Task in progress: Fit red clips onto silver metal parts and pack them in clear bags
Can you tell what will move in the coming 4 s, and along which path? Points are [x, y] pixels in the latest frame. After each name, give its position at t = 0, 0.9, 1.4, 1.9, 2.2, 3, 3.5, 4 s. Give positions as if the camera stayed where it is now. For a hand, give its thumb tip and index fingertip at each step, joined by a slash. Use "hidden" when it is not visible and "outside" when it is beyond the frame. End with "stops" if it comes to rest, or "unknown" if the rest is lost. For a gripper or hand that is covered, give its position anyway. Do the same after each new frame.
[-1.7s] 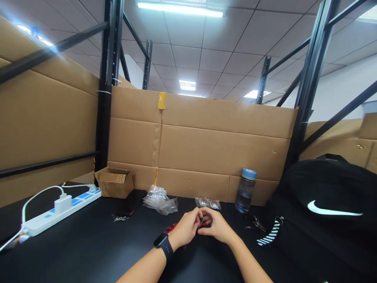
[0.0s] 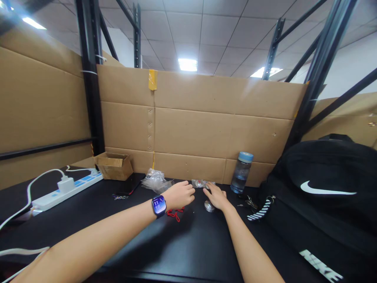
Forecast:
small clear plastic bag: [204, 184] [212, 189] [213, 180] [206, 190] [207, 183] [165, 177] [162, 179] [161, 182]
left hand: [191, 199]/[189, 201] [194, 204]/[194, 206] [193, 195]/[198, 193] [194, 207]/[199, 204] [192, 203]/[198, 197] [167, 178]/[171, 174] [166, 187]/[168, 181] [184, 190]/[190, 185]
right hand: [205, 189]/[206, 184] [216, 195]/[212, 188] [214, 182]/[214, 178] [214, 184]/[214, 188] [219, 179]/[218, 180] [213, 190]/[208, 188] [209, 198]/[202, 198] [212, 195]/[209, 195]

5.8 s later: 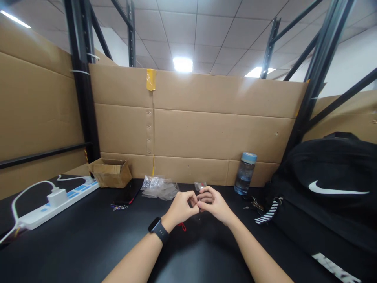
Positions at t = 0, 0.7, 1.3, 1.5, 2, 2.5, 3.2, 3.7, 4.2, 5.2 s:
round silver metal part: [200, 200] [214, 209] [215, 211] [215, 211] [215, 211] [215, 211] [215, 211] hidden hidden hidden
round silver metal part: hidden hidden hidden hidden [215, 191] [203, 207] [198, 206] [216, 231] stops
small clear plastic bag: [200, 186] [200, 186] [200, 186] [200, 186] [200, 186] [200, 186] [200, 186] [200, 186] [200, 187] [204, 218]
left hand: [196, 206]/[196, 206] [178, 212]/[182, 212] [182, 205]/[185, 208] [182, 205]/[185, 207] [192, 201]/[195, 202] [206, 200]/[206, 194] [197, 195]/[197, 195] [176, 204]/[177, 203] [175, 202]/[178, 204] [197, 218]/[201, 214]
right hand: [199, 204]/[201, 195] [214, 216]/[211, 208] [217, 200]/[211, 197] [219, 202]/[214, 199] [216, 190]/[214, 186] [204, 193]/[202, 186] [198, 199]/[195, 190] [225, 205]/[227, 201] [202, 191]/[200, 183] [201, 219]/[206, 214]

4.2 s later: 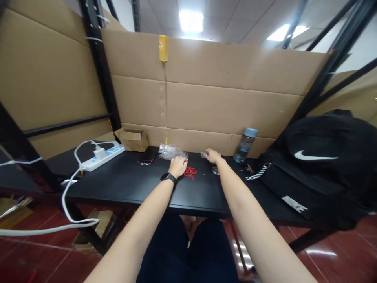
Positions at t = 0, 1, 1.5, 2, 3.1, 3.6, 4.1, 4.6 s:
small clear plastic bag: [204, 155] [207, 172] [205, 176] [209, 174] [205, 174] [205, 169] [209, 167] [206, 162]
left hand: [185, 163]/[187, 165] [202, 171]/[205, 170] [200, 175]/[202, 168] [201, 170]/[202, 164] [197, 171]/[201, 169] [201, 173]/[202, 165] [200, 169]/[202, 166] [201, 163]/[204, 164]
right hand: [206, 158]/[205, 152] [205, 172]/[209, 170] [205, 164]/[207, 166] [205, 159]/[207, 160] [211, 179]/[209, 178] [206, 166]/[207, 167] [212, 159]/[212, 162] [213, 158]/[212, 161]

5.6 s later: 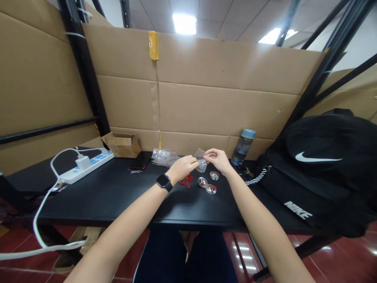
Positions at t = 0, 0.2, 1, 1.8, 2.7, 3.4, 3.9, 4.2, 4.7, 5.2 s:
round silver metal part: [203, 182] [203, 182] [197, 163] [199, 162] [214, 173] [226, 170] [226, 170] [226, 170] [226, 170] hidden
round silver metal part: [211, 189] [211, 189] [211, 189] [211, 189] [211, 186] [196, 170] [198, 167] [199, 169] [199, 167] [214, 173]
small clear plastic bag: [201, 160] [175, 142] [174, 158] [174, 158] [174, 158] hidden hidden hidden hidden hidden
small red clip: [214, 191] [214, 191] [214, 191] [214, 191] [213, 185] [206, 174] [201, 166] [202, 169] [200, 169] [185, 175]
left hand: [195, 165]/[198, 166] [173, 151]/[179, 149] [196, 168]/[195, 164] [194, 166]/[195, 165] [211, 194]/[217, 193] [196, 171]/[199, 172] [200, 170]/[196, 166] [201, 173]/[196, 166] [197, 172]/[197, 166] [183, 174]/[187, 175]
right hand: [203, 157]/[205, 155] [206, 157]/[206, 158] [196, 166]/[199, 166] [200, 164]/[204, 159] [212, 177]/[210, 171] [198, 170]/[195, 169] [200, 171]/[200, 166] [200, 174]/[199, 165] [200, 171]/[199, 163] [213, 175]/[213, 171]

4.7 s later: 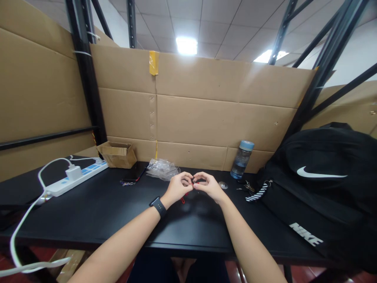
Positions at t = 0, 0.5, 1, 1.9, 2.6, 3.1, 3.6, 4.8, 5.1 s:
round silver metal part: [194, 182] [212, 188] [212, 190] [212, 190] [211, 189] [211, 190] hidden [210, 191] [211, 191]
small red clip: [195, 183] [180, 190] hidden hidden hidden hidden hidden hidden hidden
left hand: [193, 187]/[193, 180] [178, 188]/[182, 189] [176, 179]/[176, 177] [185, 188]/[187, 184] [189, 182]/[191, 182] unknown
right hand: [195, 186]/[195, 177] [210, 190]/[210, 186] [219, 185]/[216, 180] [221, 186]/[220, 179] [209, 189]/[207, 186] [210, 195]/[207, 185] [211, 196]/[207, 186] [203, 191]/[204, 184] [206, 182]/[206, 184]

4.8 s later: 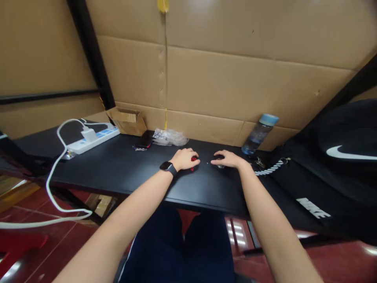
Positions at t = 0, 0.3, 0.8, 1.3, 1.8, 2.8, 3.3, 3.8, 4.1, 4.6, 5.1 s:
round silver metal part: [220, 163] [221, 163] [222, 163] [222, 163] [221, 162] [220, 162] [211, 148] [205, 150] [204, 151] [204, 151] [206, 148]
small red clip: hidden hidden hidden hidden hidden [197, 160] [204, 147] stops
left hand: [201, 161]/[199, 157] [199, 151]/[197, 155] [196, 148]/[197, 147] [191, 144]/[192, 143] [196, 161]/[198, 158] [198, 157]/[196, 159] [205, 150]/[203, 147] [204, 150]/[205, 151] [203, 149]/[204, 150] stops
right hand: [213, 162]/[215, 156] [217, 154]/[216, 156] [225, 150]/[223, 155] [222, 151]/[221, 154] [217, 161]/[217, 156] [221, 164]/[221, 160] [209, 152]/[212, 141] [204, 156]/[207, 147] [203, 157]/[206, 150] [203, 156]/[205, 150] [204, 153]/[207, 151]

